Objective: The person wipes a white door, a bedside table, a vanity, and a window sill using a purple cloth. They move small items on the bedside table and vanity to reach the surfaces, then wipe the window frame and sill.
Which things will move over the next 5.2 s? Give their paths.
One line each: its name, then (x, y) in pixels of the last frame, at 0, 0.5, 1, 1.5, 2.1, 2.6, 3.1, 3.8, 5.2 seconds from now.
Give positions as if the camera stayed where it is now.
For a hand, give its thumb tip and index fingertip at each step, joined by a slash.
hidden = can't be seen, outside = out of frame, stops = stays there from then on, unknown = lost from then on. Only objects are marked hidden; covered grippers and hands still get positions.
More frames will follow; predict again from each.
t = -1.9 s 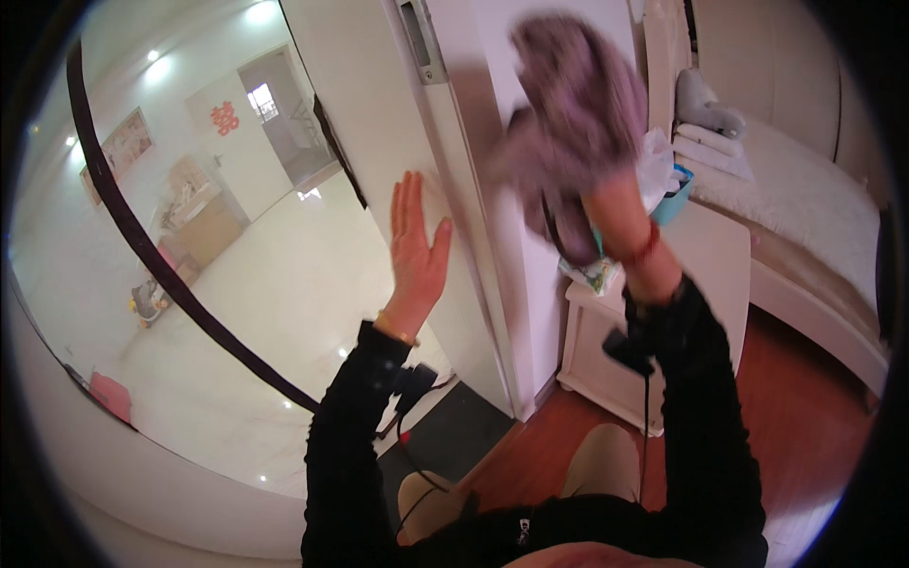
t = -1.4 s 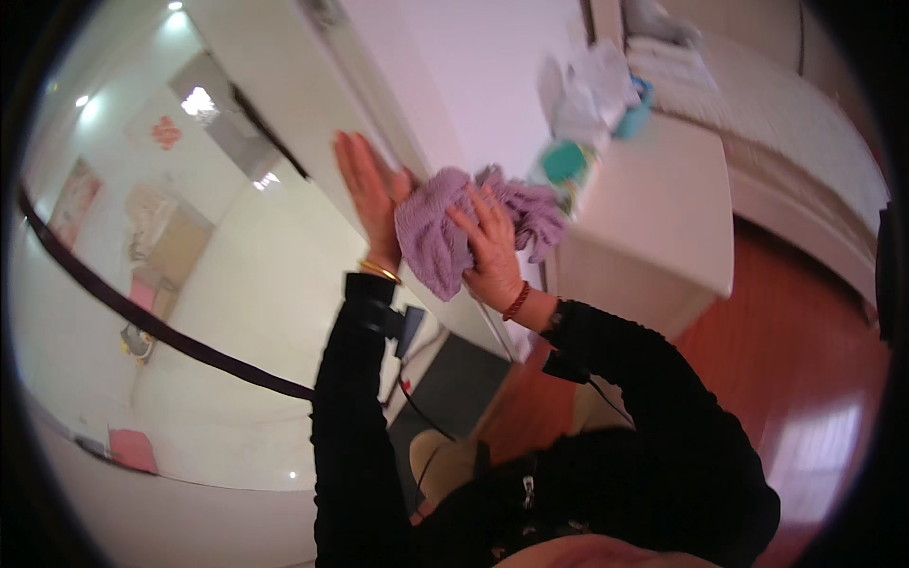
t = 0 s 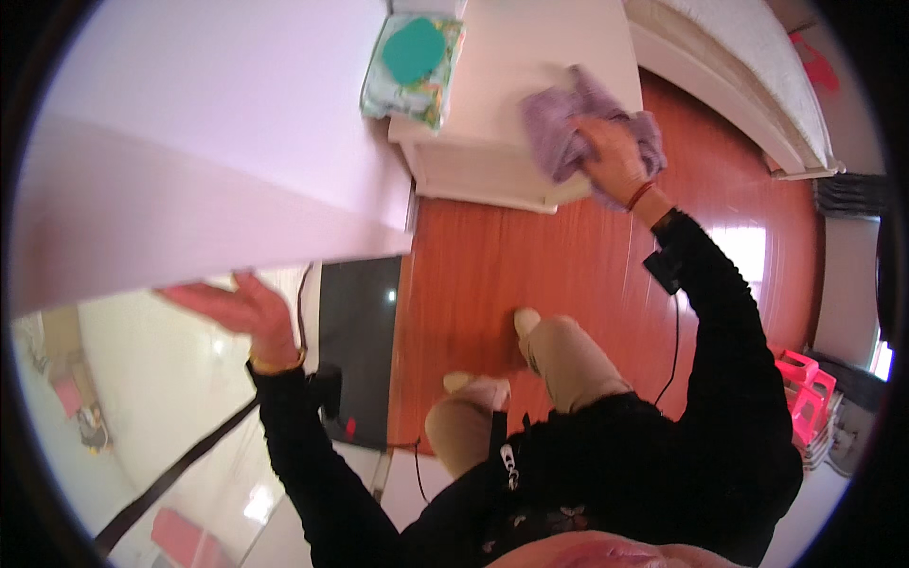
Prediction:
purple cloth: (582, 131) (589, 192) (594, 124) (685, 19) outside (544, 39) (499, 49) (510, 38) (551, 0)
left hand: (233, 255)/(148, 278) (446, 450)/(432, 411) (700, 378)/(690, 326) (872, 286)/(862, 315) unknown
right hand: (583, 157)/(572, 122) (592, 190)/(579, 168) (620, 101)/(622, 89) outside outside (514, 15)/(495, 7) (485, 59)/(457, 28) (494, 39)/(462, 31) (542, 15)/outside

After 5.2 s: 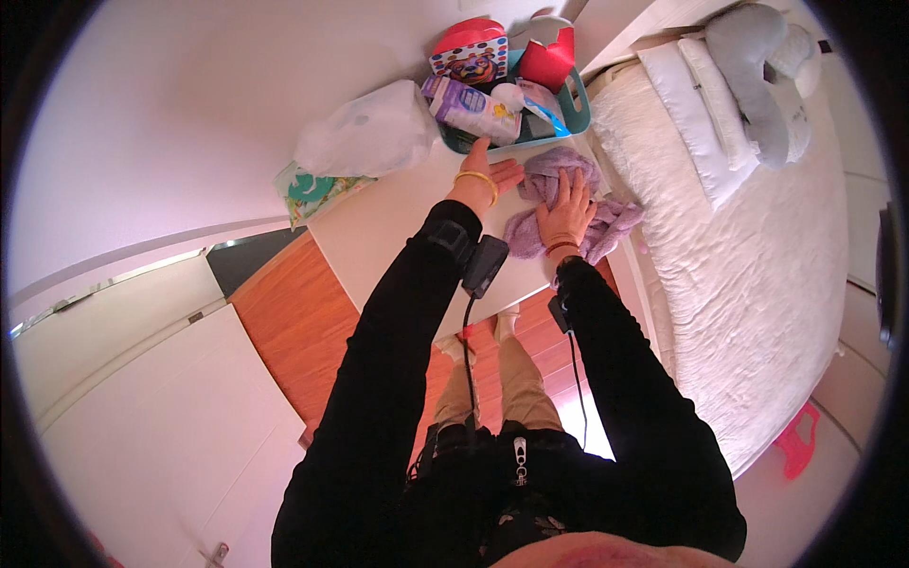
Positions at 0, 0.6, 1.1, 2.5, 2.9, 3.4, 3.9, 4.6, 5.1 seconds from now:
purple cloth: (565, 203) (593, 231) (532, 155) (497, 123) (536, 165) (570, 266) (578, 231) stops
teal basket of small items: (508, 94) (523, 154) (457, 263) (452, 262) (452, 264) (515, 196) (509, 87) stops
left hand: (484, 133)/(493, 152) (500, 218)/(507, 210) (451, 316)/(457, 302) (450, 311)/(455, 298) (450, 315)/(453, 300) (495, 252)/(500, 235) (495, 132)/(504, 129) (416, 136)/(405, 142) (364, 155)/(385, 151)
right hand: (540, 205)/(563, 170) (541, 222)/(552, 191) (529, 157)/(513, 123) (490, 139)/(465, 123) (541, 164)/(517, 147) (574, 235)/(568, 204) (577, 244)/(574, 212) stops

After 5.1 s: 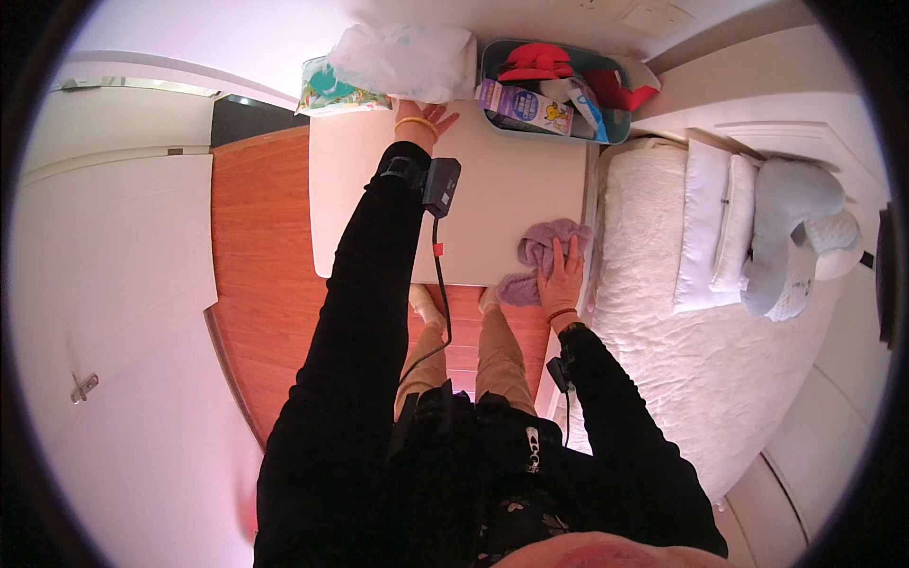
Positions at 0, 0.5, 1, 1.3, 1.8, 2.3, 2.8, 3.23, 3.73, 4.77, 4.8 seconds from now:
purple cloth: (545, 257) (548, 258) (553, 259) (520, 253) (468, 151) (471, 139) (488, 214) (515, 244) (509, 245) (521, 223) (520, 224)
white plastic bag: (405, 62) (414, 48) (356, 193) (319, 228) (311, 233) (321, 235) (307, 213) (364, 121) (421, 56) (448, 77) (448, 77)
wet wipes pack with green lid: (335, 87) (335, 87) (335, 87) (335, 87) (335, 87) (335, 87) (335, 87) (335, 87) (335, 87) (354, 80) (351, 79)
left hand: (398, 83)/(419, 90) (397, 81)/(421, 86) (362, 190)/(387, 178) (325, 228)/(347, 213) (318, 245)/(341, 228) (318, 248)/(342, 231) (318, 215)/(344, 201) (387, 140)/(402, 127) (410, 114)/(423, 121) (354, 88)/(333, 82) (361, 94)/(338, 79)
right hand: (540, 268)/(555, 238) (541, 269)/(556, 239) (544, 268)/(552, 238) (494, 259)/(482, 229) (431, 131)/(453, 89) (439, 99)/(437, 70) (458, 238)/(440, 216) (492, 287)/(479, 269) (482, 289)/(469, 271) (496, 235)/(510, 202) (491, 231)/(507, 199)

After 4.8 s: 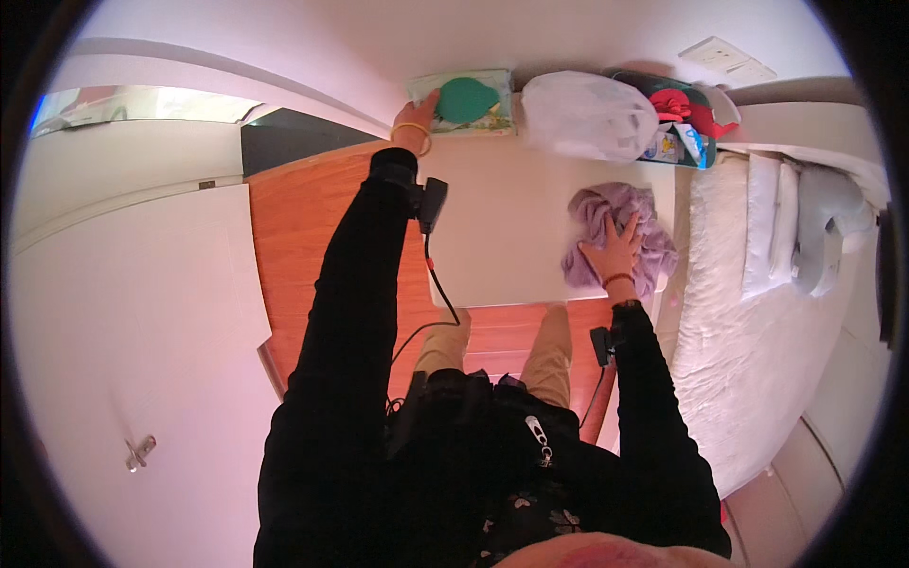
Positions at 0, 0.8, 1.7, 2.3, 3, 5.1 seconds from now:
purple cloth: (618, 237) (563, 231) (561, 233) (561, 233) (561, 233) (494, 291)
wet wipes pack with green lid: (463, 102) (446, 142) (421, 179) (416, 178) (418, 175) (382, 163)
left hand: (450, 114)/(415, 97) (427, 137)/(424, 133) (398, 180)/(398, 172) (384, 178)/(385, 171) (386, 179)/(388, 173) (347, 170)/(356, 158)
right hand: (594, 246)/(607, 215) (533, 255)/(546, 227) (614, 192)/(615, 192) (634, 139)/(637, 139) (683, 184)/(680, 180) (500, 302)/(486, 289)

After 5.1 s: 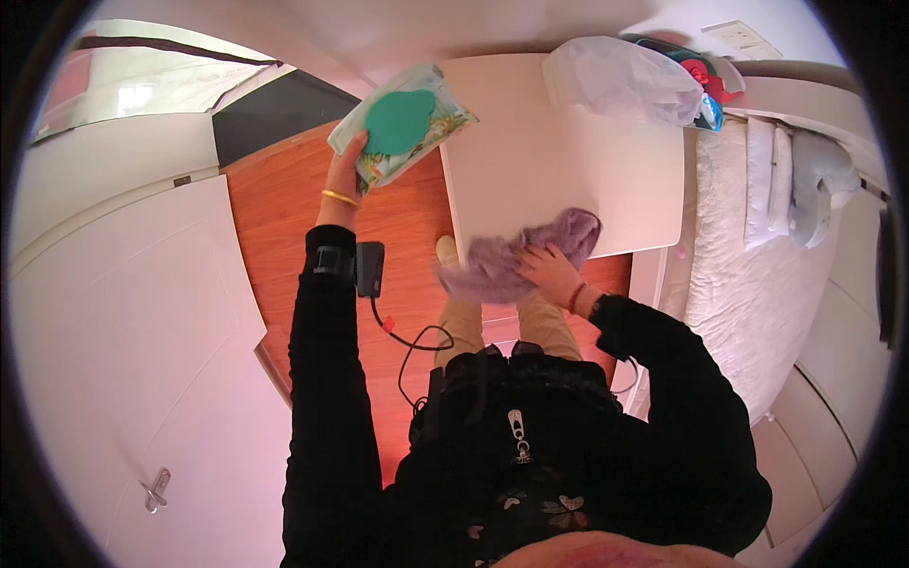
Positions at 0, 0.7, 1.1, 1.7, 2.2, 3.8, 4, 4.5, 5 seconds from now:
purple cloth: (518, 256) (633, 180) (541, 193) (630, 240) (608, 243) (453, 483) (459, 482) (439, 504) (474, 528)
wet wipes pack with green lid: (402, 125) (463, 88) (458, 85) (448, 84) (448, 84) hidden hidden hidden hidden
left hand: (358, 137)/(364, 123) (425, 82)/(409, 105) (410, 82)/(399, 98) (487, 208)/(468, 191) (487, 203)/(473, 188) (599, 436)/(601, 425) (605, 435)/(606, 428) (536, 496)/(535, 491) (547, 505)/(548, 499)
right hand: (525, 266)/(509, 254) (644, 189)/(668, 174) (514, 232)/(532, 202) (624, 254)/(620, 244) (599, 252)/(599, 240) (454, 488)/(453, 482) (456, 489)/(454, 483) (432, 509)/(429, 504) (469, 532)/(468, 528)

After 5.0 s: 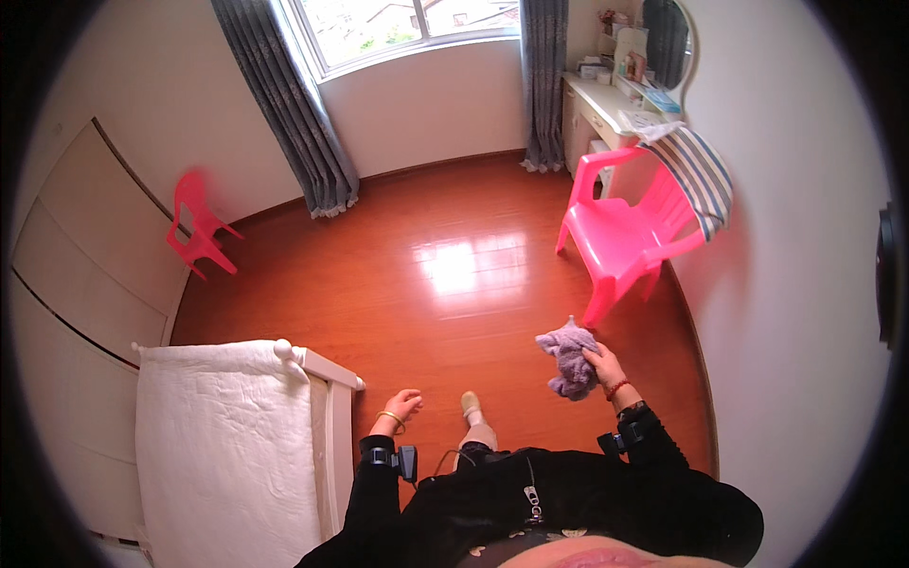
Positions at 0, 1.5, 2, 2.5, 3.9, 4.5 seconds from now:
purple cloth: (571, 358) (529, 151) (543, 135) (572, 118) (615, 126) (588, 113)
left hand: (419, 396)/(419, 392) (431, 182)/(431, 185) unknown
right hand: (582, 350)/(581, 341) (539, 141)/(540, 141) (553, 129)/(555, 130) (579, 113)/(582, 116) (629, 120)/(647, 130) (585, 117)/(584, 110)

